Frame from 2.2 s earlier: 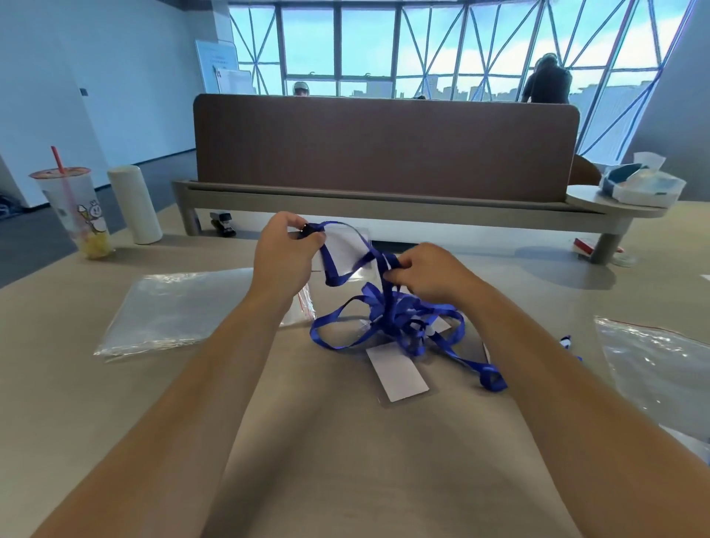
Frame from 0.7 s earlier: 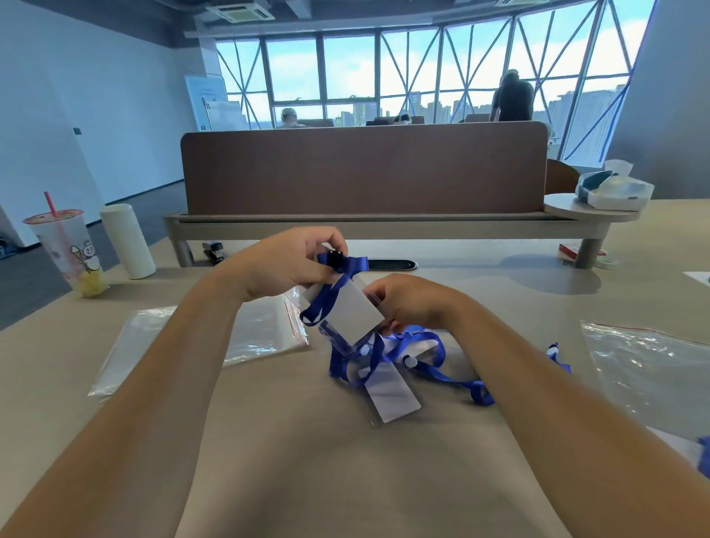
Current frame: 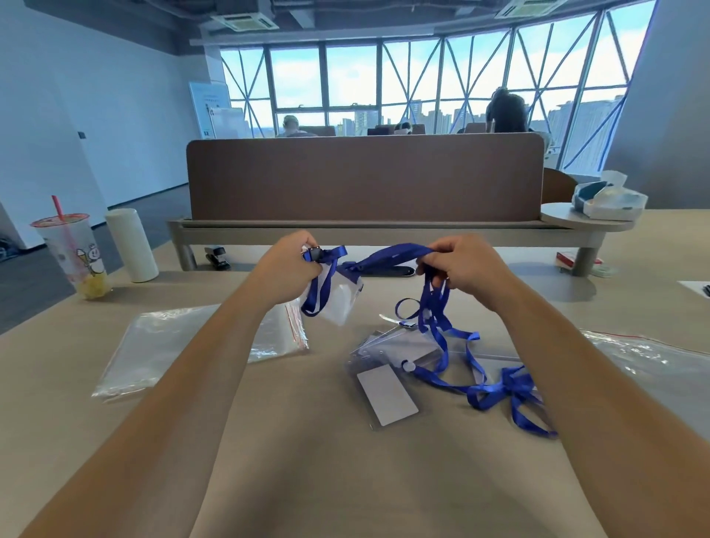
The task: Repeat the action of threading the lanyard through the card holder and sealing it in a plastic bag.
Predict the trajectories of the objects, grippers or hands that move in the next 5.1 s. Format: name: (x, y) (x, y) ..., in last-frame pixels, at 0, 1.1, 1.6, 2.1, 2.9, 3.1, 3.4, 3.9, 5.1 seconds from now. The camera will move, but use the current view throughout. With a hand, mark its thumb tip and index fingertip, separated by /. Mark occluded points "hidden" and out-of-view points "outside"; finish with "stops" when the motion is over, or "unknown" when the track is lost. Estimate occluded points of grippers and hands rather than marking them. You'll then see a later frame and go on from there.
card holder with blue lanyard: (336, 295) (370, 289) (380, 244) (371, 238) (352, 256) (351, 265) (352, 279) (367, 287) (365, 287)
tangled bunch of blue lanyards: (438, 344) (424, 345) (429, 344) (420, 344) (431, 346) (433, 349) (435, 345) (440, 344) (416, 358)
left hand: (319, 259)/(318, 251) (350, 257)/(350, 250) (350, 224)/(350, 216) (336, 241)/(346, 237) (319, 274)/(324, 260) (316, 281)/(326, 269) (319, 273)/(328, 270) (331, 277)/(339, 266) (337, 266)/(335, 261)
right hand: (426, 256)/(418, 264) (403, 294)/(399, 292) (404, 289)/(397, 286) (381, 297)/(372, 289) (413, 293)/(409, 293) (417, 300)/(411, 299) (423, 286)/(415, 285) (438, 273)/(430, 273) (414, 274)/(410, 276)

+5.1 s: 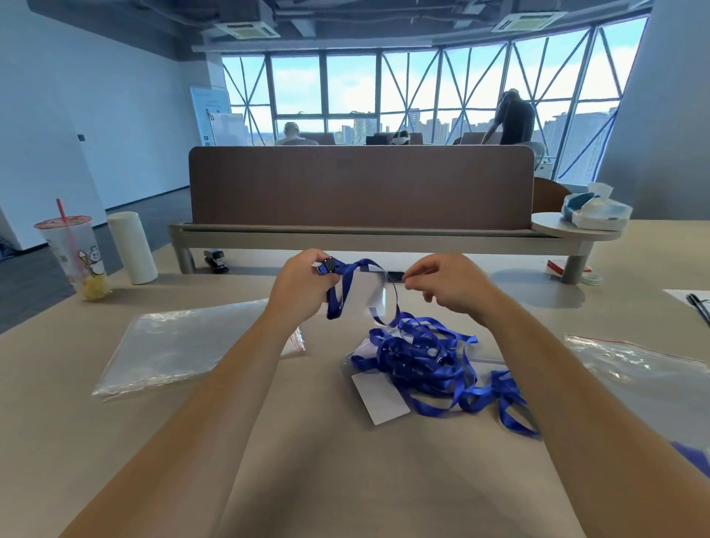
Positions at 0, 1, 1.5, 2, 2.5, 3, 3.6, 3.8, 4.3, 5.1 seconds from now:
card holder with blue lanyard: (361, 291) (342, 337) (299, 280) (330, 330) (341, 334) (330, 335) (314, 320) (309, 322) (320, 320) (313, 312)
clear zip plastic bag: (189, 344) (189, 344) (189, 344) (189, 344) (189, 344) (189, 344) (189, 344) (189, 344) (187, 342) (208, 342)
left hand: (334, 270)/(332, 266) (317, 315)/(324, 300) (270, 278)/(270, 274) (311, 307)/(310, 295) (320, 315)/(316, 288) (317, 314)/(315, 280) (257, 333)/(259, 343) (252, 345)/(255, 345) (285, 341)/(266, 338) (273, 332)/(267, 326)
right hand: (407, 279)/(403, 280) (359, 293)/(356, 306) (316, 320)/(309, 330) (320, 309)/(320, 306) (329, 305)/(332, 293) (323, 304)/(315, 293) (306, 294)/(305, 282) (303, 292)/(301, 281) (309, 292)/(306, 282) (306, 281)/(302, 270)

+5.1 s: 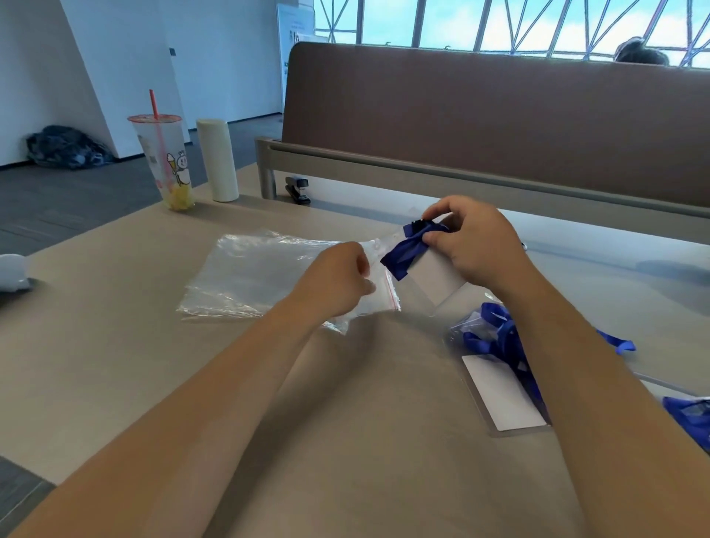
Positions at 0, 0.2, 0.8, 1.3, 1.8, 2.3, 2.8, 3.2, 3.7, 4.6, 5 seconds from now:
card holder with blue lanyard: (427, 268) (429, 265) (428, 281) (416, 283) (406, 272) (359, 291) (346, 314) (335, 285) (310, 260) (319, 282) (321, 287)
clear zip plastic bag: (302, 280) (303, 277) (315, 279) (347, 283) (353, 297) (359, 277) (344, 298) (334, 271) (324, 232) (319, 265) (321, 269)
left hand: (369, 282)/(363, 274) (382, 282)/(371, 266) (362, 251)/(365, 266) (379, 245)/(386, 258) (385, 243)/(390, 254) (367, 227)/(375, 241) (344, 284)/(332, 282) (274, 251)/(279, 253) (287, 197)/(273, 175) (315, 208)/(317, 211) (326, 207)/(327, 208)
right hand: (427, 228)/(423, 212) (426, 224)/(421, 207) (420, 237)/(411, 223) (406, 244)/(412, 221) (405, 237)/(411, 231) (416, 229)/(424, 211) (401, 251)/(387, 257) (404, 222)/(404, 228) (386, 203)/(405, 177) (341, 219)/(342, 217) (336, 213)/(333, 213)

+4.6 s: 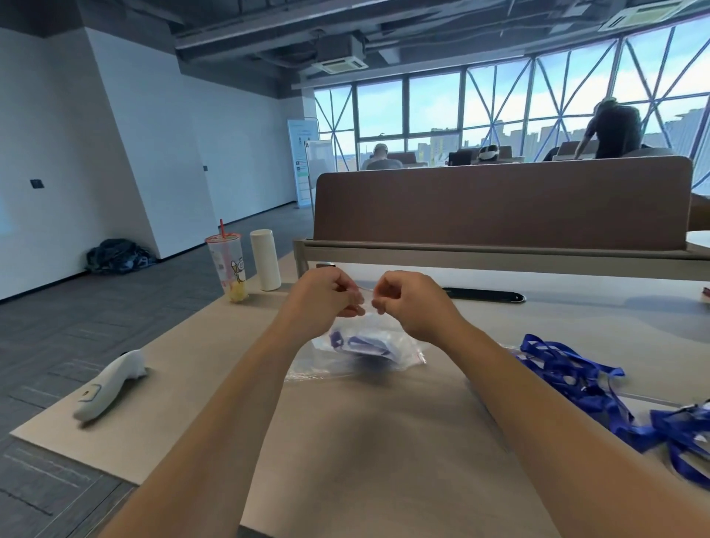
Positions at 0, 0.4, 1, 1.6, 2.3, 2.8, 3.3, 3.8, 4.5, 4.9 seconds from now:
card holder with blue lanyard: (364, 344) (367, 348) (358, 350) (358, 355) (357, 360) (353, 344) (424, 312) outside hidden outside
clear zip plastic bag: (364, 332) (367, 334) (365, 331) (371, 341) (368, 336) (362, 314) (405, 245) outside hidden outside
left hand: (356, 294)/(358, 296) (363, 293)/(364, 293) (330, 290)/(332, 294) (359, 310)/(359, 313) (333, 312)/(327, 318) (313, 273)/(316, 274) (344, 168)/(350, 168) (554, 112)/(570, 118) outside outside
right hand: (373, 299)/(374, 297) (370, 296)/(368, 296) (404, 310)/(403, 318) (396, 310)/(397, 312) (416, 289)/(416, 293) (421, 261)/(414, 267) (479, 152)/(473, 157) outside outside outside

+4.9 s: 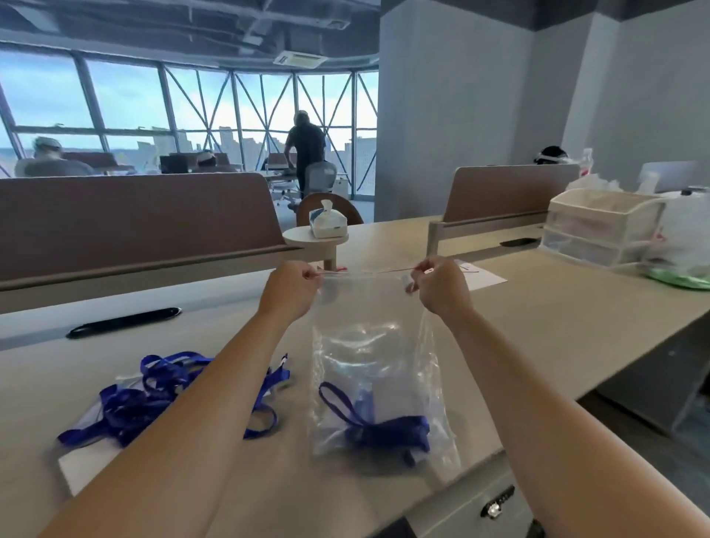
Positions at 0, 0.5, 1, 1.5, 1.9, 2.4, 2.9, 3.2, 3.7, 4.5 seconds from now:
card holder with blue lanyard: (393, 419) (385, 412) (380, 401) (368, 395) stops
clear zip plastic bag: (375, 364) (367, 387) (364, 383) (350, 368) stops
card holder with blue lanyard: (89, 466) (89, 466) (89, 466) (89, 466) (89, 466) (89, 466) (92, 472) (85, 474) (60, 430) (81, 384)
tangled bunch of blue lanyards: (150, 399) (150, 399) (150, 399) (150, 399) (150, 399) (154, 415) (157, 419) (165, 414) stops
left hand: (319, 275)/(321, 286) (318, 321)/(316, 328) (313, 323)/(311, 328) (306, 318)/(309, 309) (234, 338)/(228, 332) (87, 449)/(48, 461) (105, 481)/(83, 445) (97, 485)/(113, 420) (23, 406)/(13, 411) (64, 391)/(60, 379)
right hand: (416, 268)/(413, 274) (394, 315)/(392, 319) (397, 321)/(393, 320) (400, 314)/(394, 309) (284, 311)/(293, 305) (115, 410)/(128, 404) (126, 411)/(125, 405) (137, 385)/(133, 383) (127, 385)/(119, 386) (191, 391)/(183, 396)

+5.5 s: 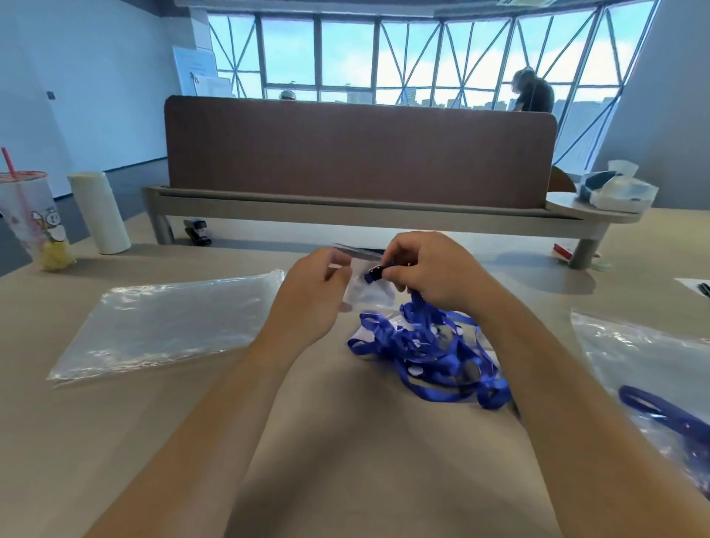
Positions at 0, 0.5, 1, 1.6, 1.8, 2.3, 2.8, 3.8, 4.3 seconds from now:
card holder with blue lanyard: (366, 282) (379, 272) (371, 233) (347, 247) (338, 264) (362, 273) (360, 256) (354, 218) (321, 259)
tangled bunch of blue lanyards: (424, 353) (424, 353) (424, 353) (424, 353) (424, 353) (420, 346) (424, 337) (423, 346) (423, 346)
left hand: (338, 260)/(351, 257) (361, 252)/(360, 257) (347, 216)/(349, 213) (323, 229)/(321, 228) (319, 244)/(319, 245) (342, 251)/(343, 248) (335, 235)/(333, 232) (338, 197)/(341, 203) (314, 237)/(307, 239)
right hand: (385, 270)/(384, 272) (404, 263)/(405, 258) (461, 175)/(442, 178) (397, 258)/(390, 259) (416, 294)/(397, 277) (428, 318)/(428, 316) (431, 245)/(418, 251) (395, 242)/(395, 256) (362, 260)/(360, 266)

